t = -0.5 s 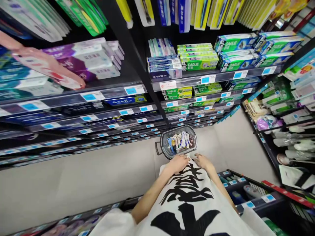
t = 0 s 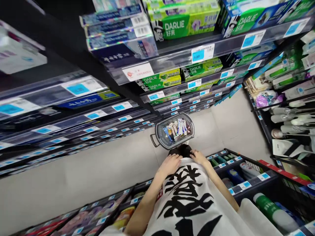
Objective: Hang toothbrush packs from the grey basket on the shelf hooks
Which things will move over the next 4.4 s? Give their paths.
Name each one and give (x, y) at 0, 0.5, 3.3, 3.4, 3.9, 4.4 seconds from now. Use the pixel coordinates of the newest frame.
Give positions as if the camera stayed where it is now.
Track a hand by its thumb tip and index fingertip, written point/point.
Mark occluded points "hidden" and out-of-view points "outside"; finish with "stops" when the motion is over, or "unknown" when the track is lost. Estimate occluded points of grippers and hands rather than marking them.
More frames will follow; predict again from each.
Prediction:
pink and green toothbrush pack: hidden hidden (130, 147) (126, 143) (145, 139) (126, 142)
left hand: (181, 161)/(182, 160) (174, 144)/(172, 144) unknown
right hand: (191, 155)/(190, 152) (188, 164)/(190, 161) (129, 181)/(135, 163) (133, 181)/(138, 166) (148, 170)/(145, 160) (166, 159)/(154, 170)

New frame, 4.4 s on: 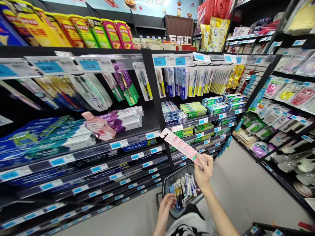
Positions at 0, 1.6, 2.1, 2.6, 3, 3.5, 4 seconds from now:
pink and green toothbrush pack: (183, 147) (194, 138) (127, 186) (104, 155) (89, 115) (89, 105) (85, 103)
left hand: (173, 195)/(175, 196) (183, 182)/(186, 183) (109, 184)/(118, 178) (72, 131)/(78, 128) (40, 81)/(53, 76) (53, 66)/(60, 66) (53, 65)/(56, 62)
right hand: (197, 160)/(196, 155) (197, 151)/(196, 158) unknown

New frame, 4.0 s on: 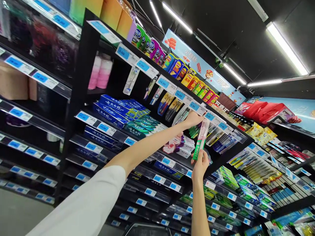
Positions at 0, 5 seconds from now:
pink and green toothbrush pack: (201, 140) (191, 129)
left hand: (205, 116)/(206, 115) (140, 207)/(142, 194)
right hand: (201, 150)/(197, 151) outside

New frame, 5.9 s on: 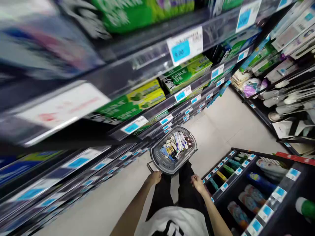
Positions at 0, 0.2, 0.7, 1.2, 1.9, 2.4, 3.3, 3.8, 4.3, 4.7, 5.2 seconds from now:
left hand: (165, 169)/(163, 171) (172, 162)/(174, 161) (173, 147)/(172, 145) (172, 145)/(173, 144) (175, 144)/(176, 141) (177, 148)/(177, 146) unknown
right hand: (190, 175)/(192, 178) (188, 179)/(189, 182) (192, 168)/(191, 173) (193, 162)/(193, 168) (192, 163)/(191, 169) (191, 165)/(191, 169) unknown

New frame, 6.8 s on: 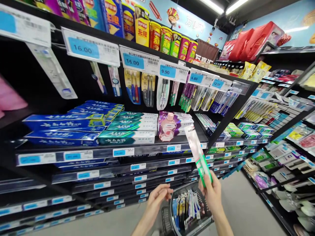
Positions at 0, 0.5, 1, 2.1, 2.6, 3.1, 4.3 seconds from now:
pink and green toothbrush pack: (198, 156) (201, 114) (194, 107) (176, 95) (176, 95) (176, 95) hidden
left hand: (167, 189)/(170, 186) (158, 197)/(161, 194) (152, 196)/(156, 194) (129, 210)/(133, 203) (142, 203)/(143, 199) (165, 192)/(165, 190) (190, 206)/(189, 204)
right hand: (204, 175)/(203, 181) (205, 132)/(203, 138) (197, 123)/(196, 130) (179, 103)/(176, 108) (197, 157)/(192, 156) unknown

